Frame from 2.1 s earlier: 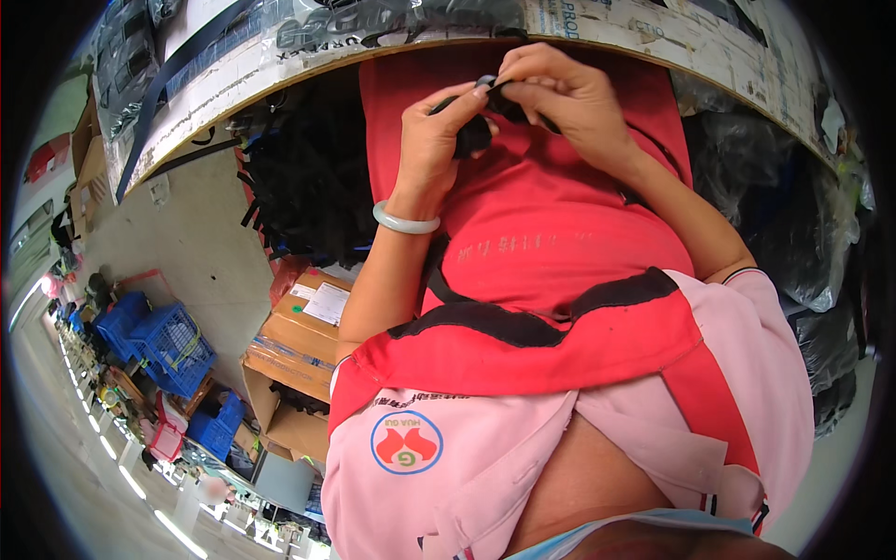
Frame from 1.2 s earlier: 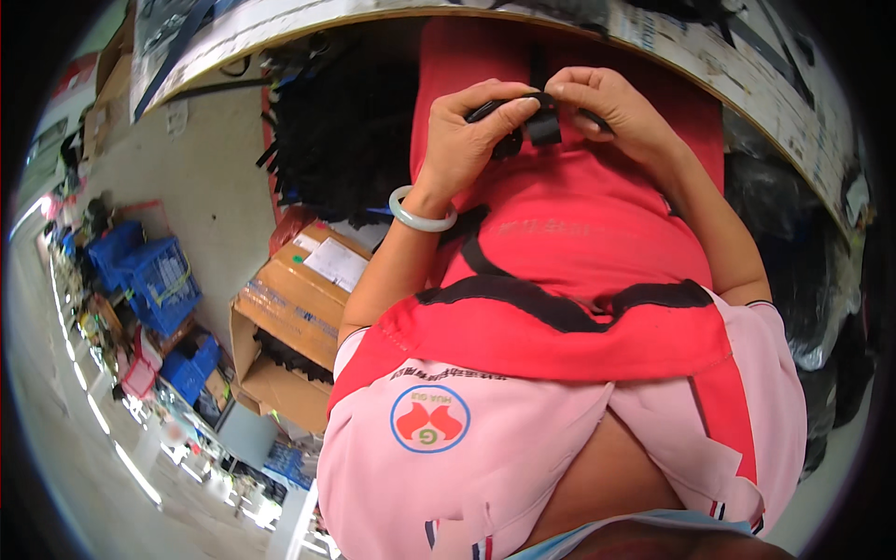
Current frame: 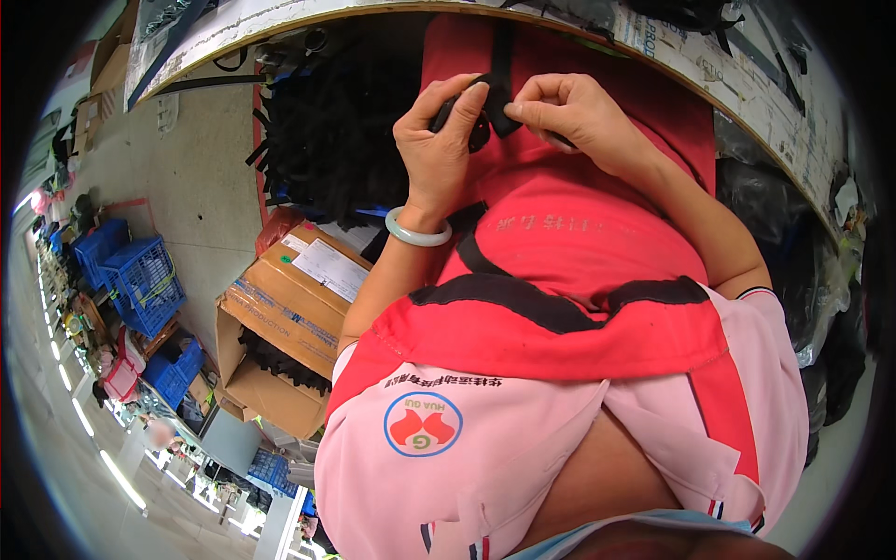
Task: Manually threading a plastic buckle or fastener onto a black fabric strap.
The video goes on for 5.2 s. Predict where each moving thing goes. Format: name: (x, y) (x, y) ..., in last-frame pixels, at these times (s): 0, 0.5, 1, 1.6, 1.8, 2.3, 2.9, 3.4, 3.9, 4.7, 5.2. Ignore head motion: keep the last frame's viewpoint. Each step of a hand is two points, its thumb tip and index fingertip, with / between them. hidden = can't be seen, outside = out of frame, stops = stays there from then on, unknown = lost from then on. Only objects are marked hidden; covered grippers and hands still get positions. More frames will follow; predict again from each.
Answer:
black plastic buckle: (491, 90) (488, 114) hidden hidden hidden hidden hidden hidden hidden hidden hidden
handful of black plastic buckles: (476, 134) (458, 163) (474, 145) (490, 126) (499, 134) (549, 137) (558, 133) (550, 96) (568, 100) (562, 152) (552, 135)
black plastic buckle: hidden hidden (507, 94) (503, 76) (515, 84) (577, 88) (585, 86) (572, 50) (598, 55) (597, 121) (593, 107)
black fabric strap: hidden hidden hidden hidden (652, 34) (689, 26) (603, 85) (602, 44) (613, 84) (601, 121) (593, 125)
left hand: (482, 94)/(481, 84) (468, 122)/(470, 114) (393, 126)/(404, 121) (495, 79)/(506, 86) (514, 87)/(520, 97) (574, 92)/(577, 99) (585, 91)/(593, 98) (574, 57)/(578, 60) (596, 65)/(597, 73) (597, 131)/(597, 131) (588, 121)/(584, 113)
right hand: (512, 112)/(522, 124) (498, 94)/(502, 108) (514, 94)/(485, 78) (672, 29)/(678, 20) (665, 62)/(669, 56) (719, 57)/(717, 55) (608, 125)/(597, 122) (617, 50)/(608, 56) (624, 53)/(619, 27) (604, 143)/(580, 116) (585, 81)/(577, 77)

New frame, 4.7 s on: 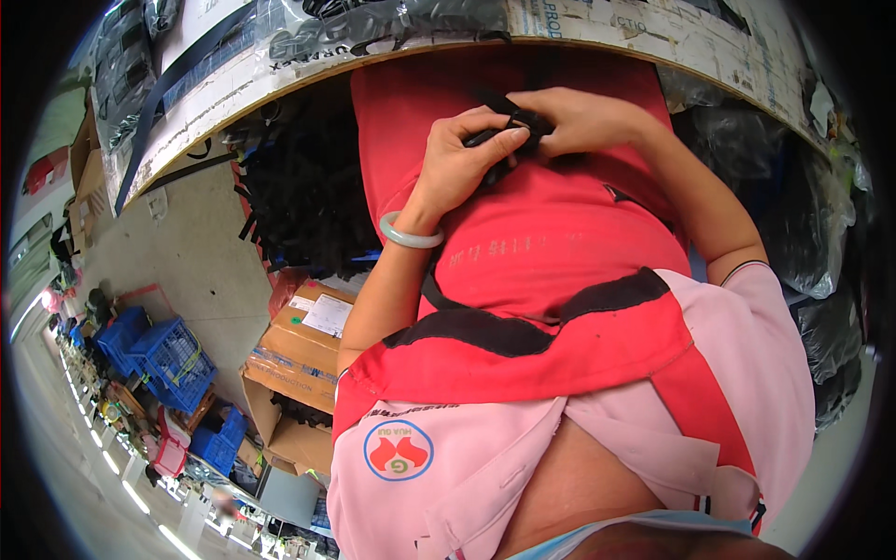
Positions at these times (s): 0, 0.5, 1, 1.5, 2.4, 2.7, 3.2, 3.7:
handful of black plastic buckles: (494, 169) (478, 157) (460, 144) (457, 143) (453, 143) (450, 144) (366, 212) (377, 193)
black plastic buckle: (519, 126) (509, 115) (459, 79) (460, 71) (468, 84) (467, 85) (379, 153) hidden
black fabric strap: (526, 123) (514, 133) (496, 179) (485, 154) (484, 126) (475, 123) (395, 166) hidden
black fabric strap: hidden (526, 71) (519, 71) (519, 57) (523, 71) (517, 60) (479, 37) (408, 186)
left hand: (521, 136)/(523, 135) (507, 131)/(504, 123) (464, 97)/(464, 86) (459, 98)/(451, 78) (459, 92)/(459, 83) (459, 97)/(459, 86) (361, 165)/(370, 149) (347, 148)/(354, 136)
right hand: (538, 143)/(507, 125) (489, 94)/(486, 90) (488, 93)/(488, 105) (490, 67)/(487, 91) (490, 104)/(513, 112) (479, 81)/(494, 96) (441, 58)/(451, 68) (409, 208)/(397, 183)

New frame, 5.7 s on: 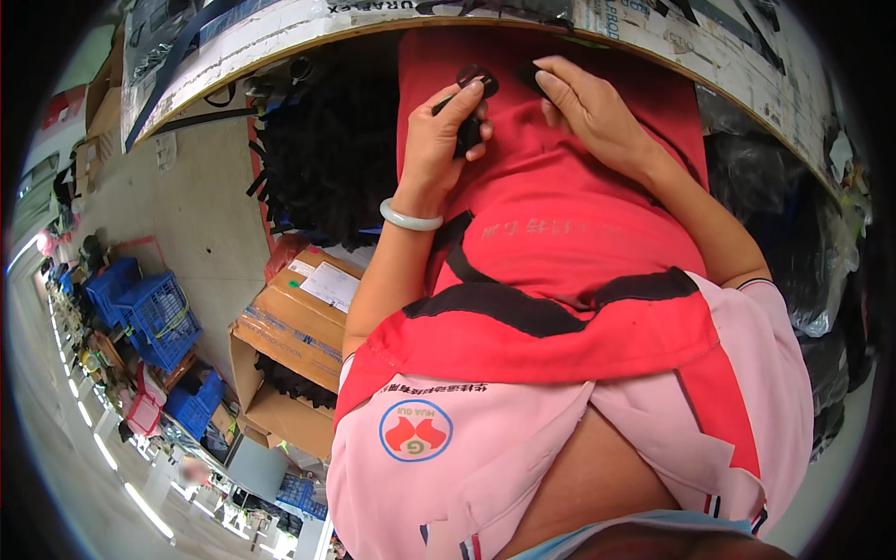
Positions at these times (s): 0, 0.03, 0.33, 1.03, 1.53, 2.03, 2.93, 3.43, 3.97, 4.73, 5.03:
handful of black plastic buckles: (468, 134) (470, 134) (491, 128) (493, 125) (492, 113) (485, 119) (324, 227) (482, 166) (497, 135) (509, 135) (499, 136)
black fabric strap: (533, 76) (538, 77) (553, 123) (549, 116) (549, 112) (523, 76) (406, 168) hidden hidden hidden hidden
black plastic buckle: (477, 81) (481, 82) (494, 78) (494, 73) (506, 76) (497, 67) (342, 190) hidden hidden hidden hidden
black plastic buckle: hidden hidden hidden hidden hidden hidden hidden (478, 114) (518, 98) (539, 111) (527, 110)
left hand: (475, 85)/(482, 92) (480, 87)/(487, 94) (496, 91)/(502, 91) (498, 88)/(499, 82) (509, 97)/(505, 87) (497, 75)/(501, 72) (318, 186)/(313, 175) (503, 136)/(505, 120) (518, 102)/(515, 78) (532, 103)/(536, 109) (520, 101)/(525, 106)
right hand: (542, 87)/(539, 86) (539, 80)/(537, 86) (524, 86)/(521, 107) (521, 79)/(518, 100) (523, 67)/(514, 80) (544, 76)/(536, 69) (508, 67)/(514, 80) (490, 112)/(484, 106) (523, 87)/(515, 98) outside outside

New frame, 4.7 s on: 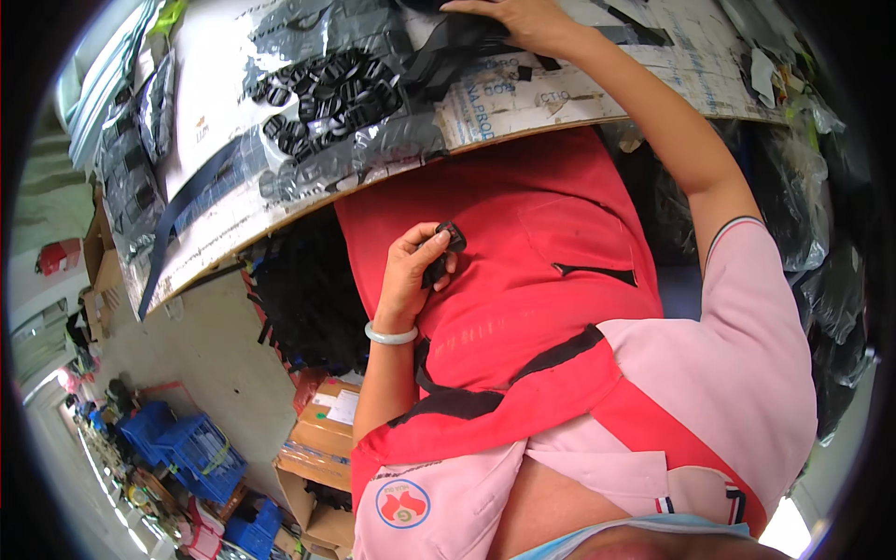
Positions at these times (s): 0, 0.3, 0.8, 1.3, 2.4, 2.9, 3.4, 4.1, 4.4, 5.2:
handful of black plastic buckles: (434, 269) (428, 271) (445, 275) (437, 276) (415, 244) (419, 263) (421, 260) (421, 274) (411, 289) (400, 292)
black plastic buckle: (451, 237) (442, 239) (464, 246) (454, 237) (427, 209) (419, 215) (423, 210) (422, 227) (411, 245) hidden
black fabric strap: hidden hidden hidden hidden (498, 266) (505, 256) (438, 220) (438, 242) (425, 258) hidden
bundle of black fabric straps: (459, 45) (477, 49) (525, 54) (526, 127) stops
left hand: (442, 233)/(448, 235) (433, 235)/(440, 235) (457, 243)/(463, 249) (448, 242)/(454, 250) (432, 224)/(421, 221) (415, 225)/(419, 221) (414, 220)/(425, 212) (417, 242)/(413, 228) (408, 258)/(403, 245) (413, 286)/(372, 246)
right hand: (499, 30)/(448, 5) (507, 68)/(481, 45) (488, 82)/(474, 33) outside (443, 203)/(438, 188) (432, 200)/(426, 204) (435, 216)/(433, 209) (432, 215)/(443, 229) (422, 249)/(437, 253) (396, 289)/(394, 283)

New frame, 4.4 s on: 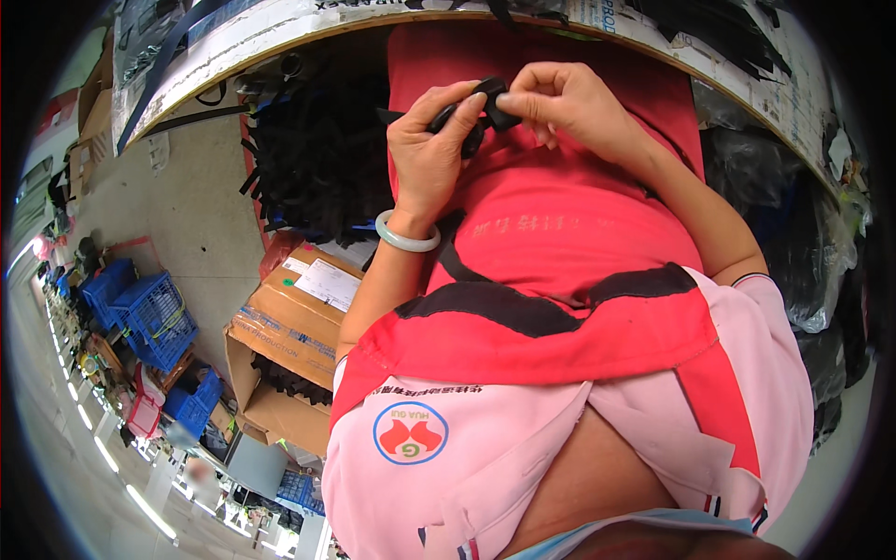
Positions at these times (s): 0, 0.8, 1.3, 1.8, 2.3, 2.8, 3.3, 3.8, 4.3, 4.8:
handful of black plastic buckles: (470, 140) (451, 143) (440, 145) (410, 128) (445, 132) (481, 137) (474, 126) (467, 115) (459, 102) (474, 107)
black plastic buckle: hidden (434, 141) (450, 98) (416, 76) (538, 118) (488, 89) (470, 70) (480, 64) (472, 38) (484, 57)
black fabric strap: (500, 10) (500, 10) (500, 10) (478, 63) (528, 127) (522, 110) (539, 141) (524, 171) (491, 63) (494, 83)
left hand: (482, 104)/(480, 89) (472, 139)/(436, 81) (450, 108)/(464, 114) (403, 76)/(440, 68) (529, 128)/(535, 122) (483, 99)/(498, 99) (474, 91)/(471, 74) (472, 94)/(472, 72) (457, 57)/(475, 47) (477, 69)/(476, 54)
right hand: (505, 99)/(515, 114) (455, 132)/(449, 129) (511, 39)/(513, 39) (496, 63)/(473, 61) (493, 28)/(483, 30) (520, 12)/(500, 20) (502, 77)/(502, 99) (495, 58)/(482, 65) (505, 57)/(484, 48) (515, 82)/(505, 67)

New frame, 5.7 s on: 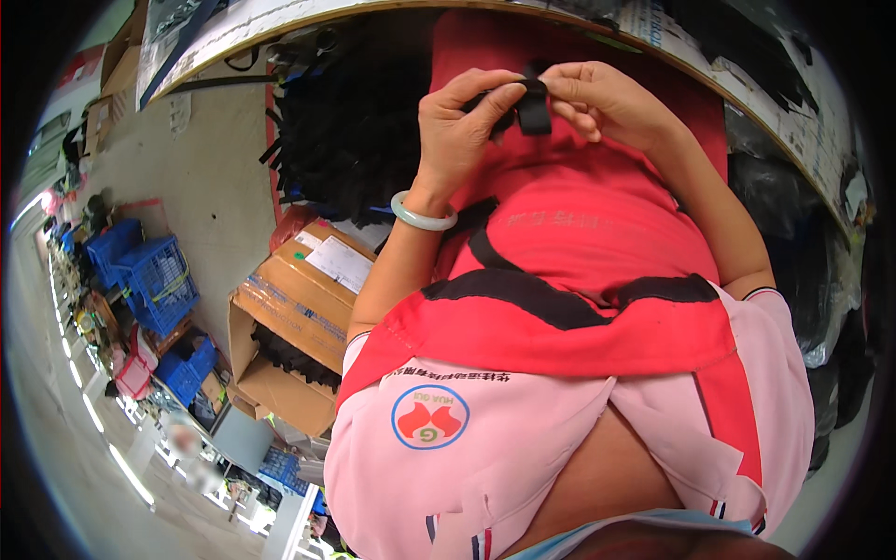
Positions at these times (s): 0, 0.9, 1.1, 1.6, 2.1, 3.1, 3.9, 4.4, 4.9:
handful of black plastic buckles: (500, 123) (519, 120) (523, 120) (531, 111) (535, 105) (528, 89) (529, 108) (538, 109) (348, 173)
black plastic buckle: hidden hidden (524, 85) (556, 75) (562, 61) (561, 65) (557, 67) (565, 68) (365, 141)
black fabric strap: hidden hidden hidden hidden hidden (612, 117) (573, 76) (573, 93) (433, 100)
left hand: (512, 88)/(513, 81) (507, 75)/(522, 75) (509, 63)/(528, 63) (541, 72)/(557, 83) (559, 69)/(562, 74) (554, 82)/(553, 69) (542, 65)/(552, 67) (553, 71)/(559, 65) (328, 130)/(338, 115)
right hand: (550, 82)/(540, 98) (517, 101)/(526, 118) (522, 95)/(531, 109) (591, 95)/(590, 100) (707, 16)/(708, 3) (594, 73)/(589, 83) (584, 74)/(583, 67) (578, 71)/(587, 92) (660, 40)/(663, 32)

